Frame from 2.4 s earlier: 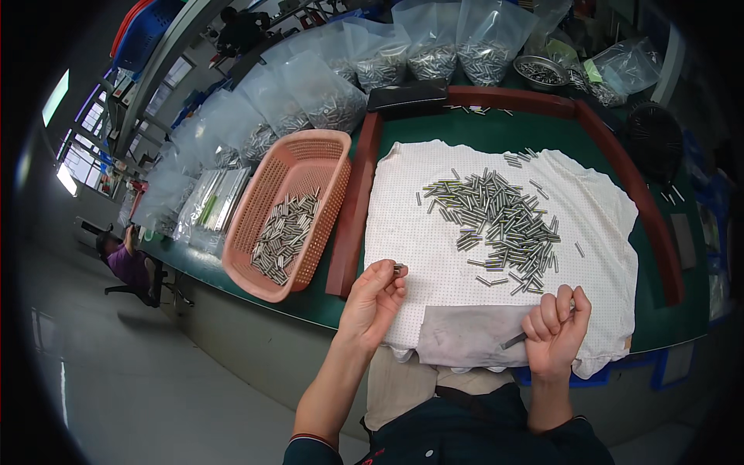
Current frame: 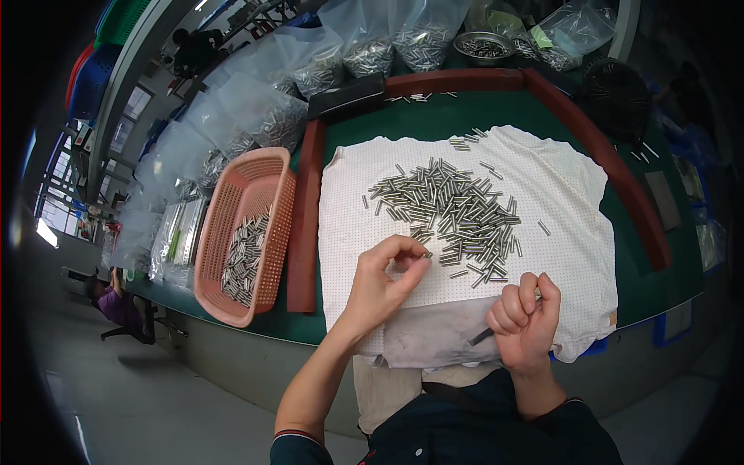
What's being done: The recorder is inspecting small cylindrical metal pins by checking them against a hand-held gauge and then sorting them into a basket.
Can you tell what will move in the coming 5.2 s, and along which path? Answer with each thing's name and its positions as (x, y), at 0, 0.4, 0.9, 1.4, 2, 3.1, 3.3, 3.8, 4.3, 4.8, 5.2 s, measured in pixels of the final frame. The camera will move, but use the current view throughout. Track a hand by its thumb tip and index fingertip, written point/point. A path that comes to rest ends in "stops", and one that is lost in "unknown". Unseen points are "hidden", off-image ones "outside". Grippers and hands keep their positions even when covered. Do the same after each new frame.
small cylindrical metal pin: (427, 255) (371, 254) (364, 254) (318, 261) hidden hidden hidden hidden hidden hidden hidden
small cylindrical metal pin: hidden hidden hidden hidden (433, 275) (401, 258) (381, 258) (372, 256) hidden hidden hidden
left hand: (420, 263)/(416, 251) (359, 254)/(367, 240) (356, 256)/(364, 244) (309, 273)/(305, 252) (423, 280)/(425, 273) (395, 263)/(398, 255) (374, 257)/(380, 247) (358, 256)/(363, 252) (197, 279)/(184, 267) (418, 252)/(413, 246) (410, 251)/(408, 243)

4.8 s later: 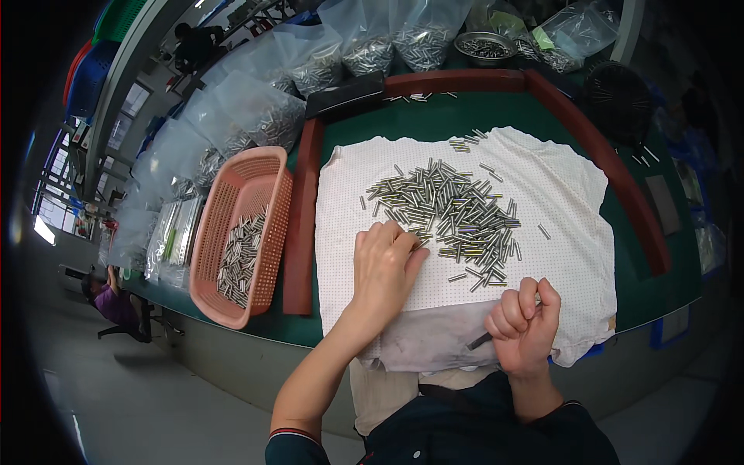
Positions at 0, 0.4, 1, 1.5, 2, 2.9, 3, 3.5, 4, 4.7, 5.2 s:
small cylindrical metal pin: hidden (416, 248) (406, 255) (385, 263) (368, 260) hidden hidden hidden hidden hidden hidden
small cylindrical metal pin: hidden hidden hidden hidden hidden hidden hidden hidden hidden (357, 243) (214, 276)
left hand: (418, 254)/(413, 248) (409, 253)/(408, 245) (402, 262)/(399, 255) (378, 266)/(380, 250) (354, 259)/(357, 253) (418, 242)/(416, 233) (420, 237)/(419, 227) (418, 236)/(418, 229) (415, 233)/(419, 223) (349, 245)/(356, 244) (215, 284)/(204, 278)

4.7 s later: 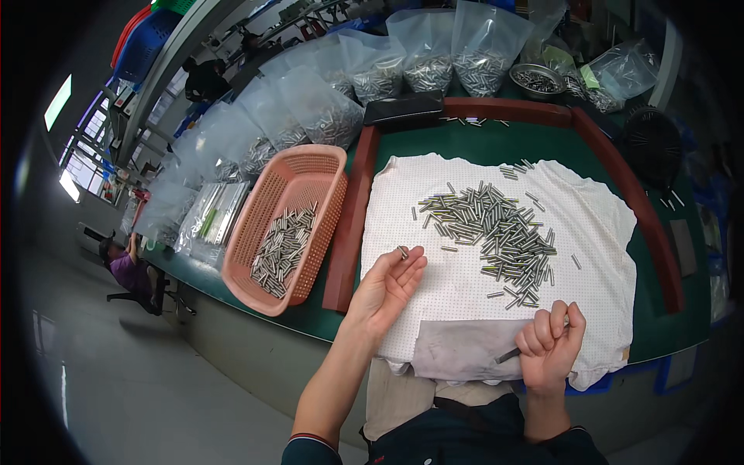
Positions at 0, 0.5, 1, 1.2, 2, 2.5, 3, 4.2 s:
flat metal gauge tool: (513, 353) (512, 353) (512, 353) (512, 354) (512, 354) (513, 356) (513, 351) (442, 337)
small cylindrical metal pin: (403, 251) (260, 261) hidden hidden hidden hidden hidden hidden
small cylindrical metal pin: hidden hidden hidden hidden (430, 244) (407, 246) (433, 335) (434, 345)
left hand: (396, 252)/(402, 252) (260, 269)/(251, 262) (445, 254)/(452, 244) (454, 245)/(462, 237) (423, 241)/(425, 236) (399, 246)/(404, 237) (428, 339)/(426, 332) (425, 352)/(425, 344)

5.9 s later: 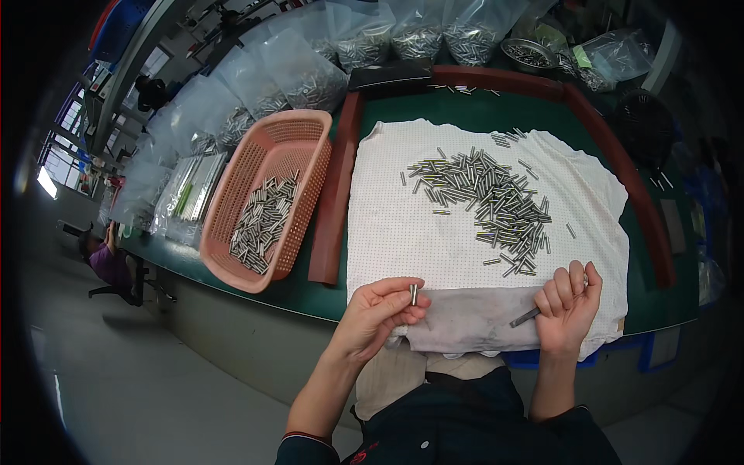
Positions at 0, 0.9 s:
left hand: (402, 296)/(416, 282) (371, 238)/(371, 229)

